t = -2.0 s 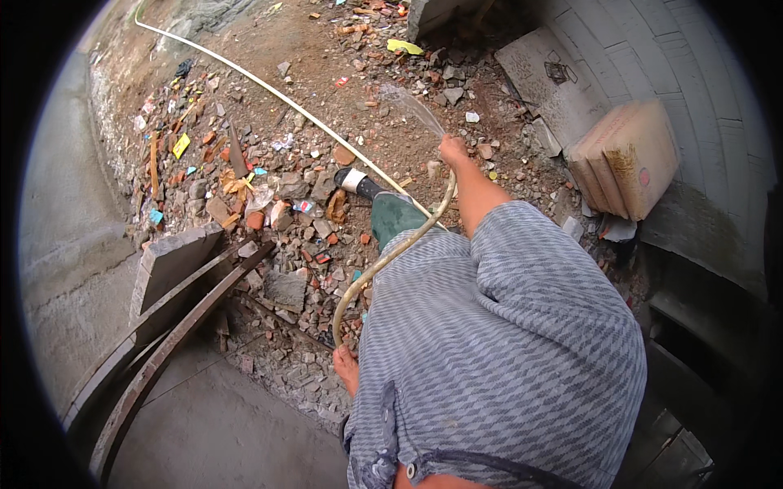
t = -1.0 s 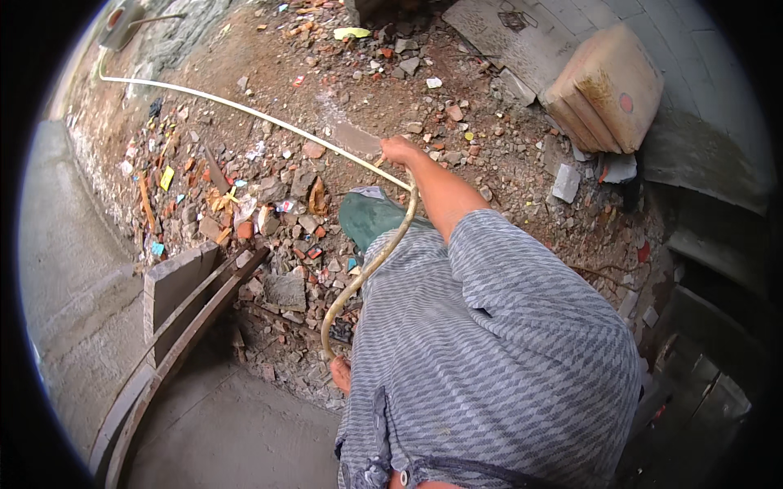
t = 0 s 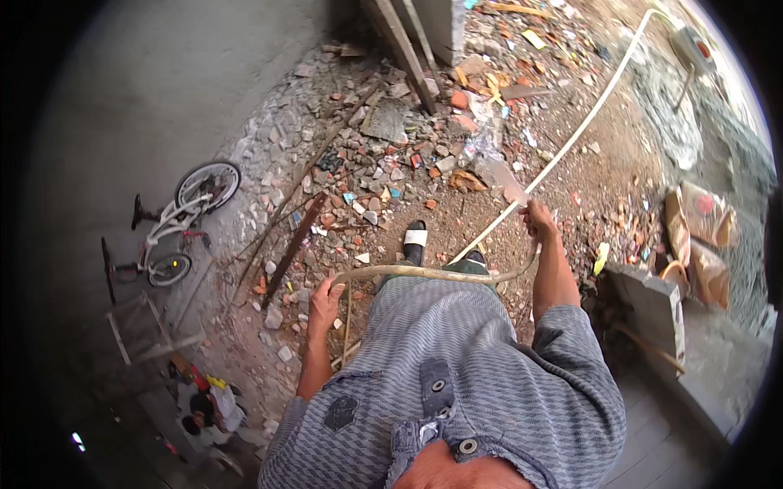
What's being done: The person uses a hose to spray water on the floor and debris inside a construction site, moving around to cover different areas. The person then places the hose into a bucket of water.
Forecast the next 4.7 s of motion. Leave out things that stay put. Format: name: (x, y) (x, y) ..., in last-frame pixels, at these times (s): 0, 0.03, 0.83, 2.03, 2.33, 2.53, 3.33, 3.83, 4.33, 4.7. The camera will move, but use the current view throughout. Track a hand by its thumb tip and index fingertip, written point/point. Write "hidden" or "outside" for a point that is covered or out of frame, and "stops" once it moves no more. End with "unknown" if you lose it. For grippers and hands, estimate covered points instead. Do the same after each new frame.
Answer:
dirty tan hose piece: (440, 274) (435, 276) (327, 228) (309, 238) (328, 226) (332, 222) (331, 228) (397, 148) (486, 72) (491, 45)
left hand: (340, 287)/(335, 282) (340, 294)/(335, 288) (284, 291)/(287, 289) (272, 288)/(275, 286) (276, 283)/(279, 283) (282, 281)/(284, 280) (279, 269)/(283, 268) (438, 72)/(439, 82) (482, 96)/(474, 104) (486, 66)/(478, 73)
right hand: (527, 203)/(519, 214) (522, 200)/(514, 212) (401, 92)/(404, 109) (402, 120)/(405, 136) (424, 107)/(424, 124) (427, 108)/(427, 123) (446, 123)/(440, 137) (420, 108)/(414, 123) (495, 50)/(486, 61) (567, 73)/(567, 80)

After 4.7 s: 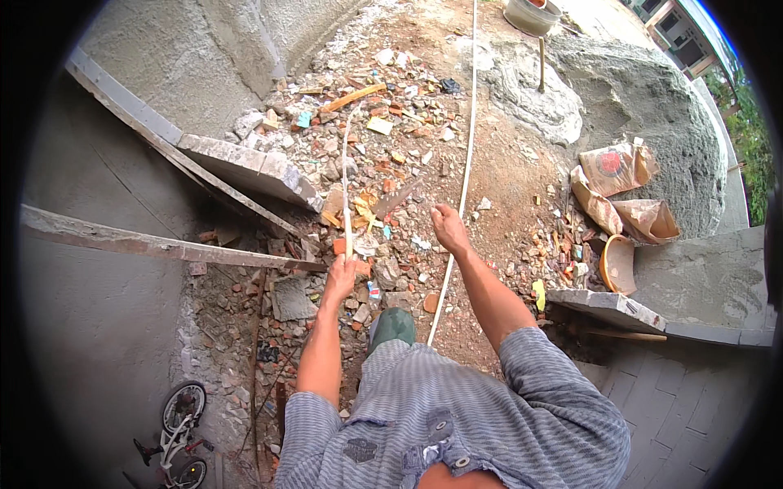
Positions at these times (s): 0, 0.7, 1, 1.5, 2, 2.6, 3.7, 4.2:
dirty tan hose piece: (347, 251) (357, 194) (350, 61) outside (378, 57) (547, 65) stops
long white PVC pipe: (467, 171) (467, 171) (467, 171) (467, 171) (467, 171) (467, 171) (467, 171) (487, 7)
left hand: (353, 258)/(350, 265) (355, 154)/(357, 162) (356, 67)/(356, 75) outside/(364, 2) (398, 57)/(390, 66) (419, 29)/(419, 36) outside outside
right hand: (436, 214)/(439, 213) (551, 178)/(547, 186) (568, 193)/(568, 199) (561, 64)/(561, 71) (537, 64)/(539, 69) (493, 1)/(496, 6) outside (476, 7)/(477, 9)

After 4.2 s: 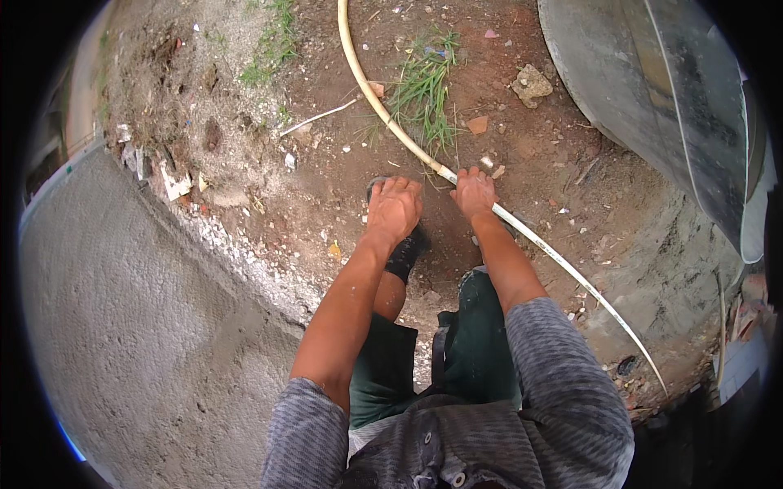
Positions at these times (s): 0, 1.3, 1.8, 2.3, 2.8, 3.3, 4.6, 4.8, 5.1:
long white PVC pipe: (569, 269) (703, 374) hidden hidden hidden hidden hidden hidden hidden
left hand: (416, 200)/(416, 189) (574, 161)/(548, 127) (689, 101)/(654, 44) unknown
right hand: (461, 187)/(467, 180) (613, 229)/(628, 232) (707, 222)/(707, 221) (759, 211)/(745, 205) (727, 159)/(735, 158) (709, 120)/(678, 145) unknown

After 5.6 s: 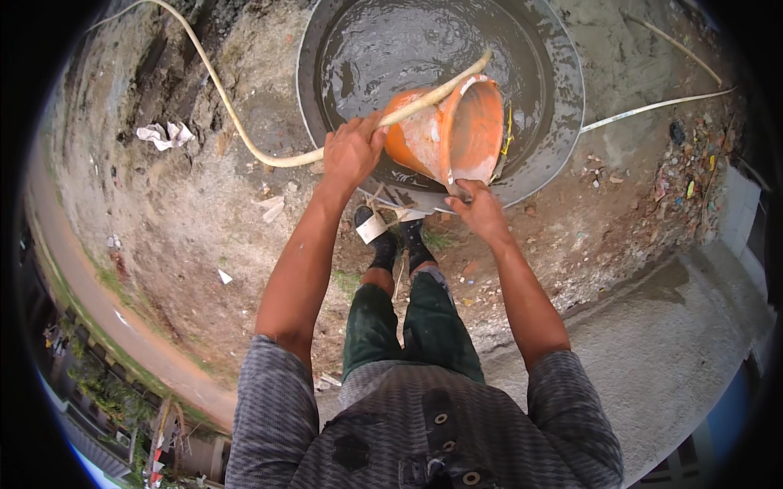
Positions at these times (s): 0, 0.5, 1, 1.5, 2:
long pale yellow hose: (247, 141) (252, 143) (257, 151) (256, 148) (213, 160)
orange plastic bucket: (445, 131) (443, 133) (443, 132) (437, 133) (428, 149)
left hand: (385, 129)/(379, 114) (385, 144)/(376, 127) (383, 156)/(372, 137) (380, 157)/(365, 134) (294, 337)/(280, 326)
right hand: (453, 200)/(463, 183) (453, 203)/(462, 188) (454, 206)/(463, 191) (455, 211)/(465, 194) (532, 239)/(530, 229)

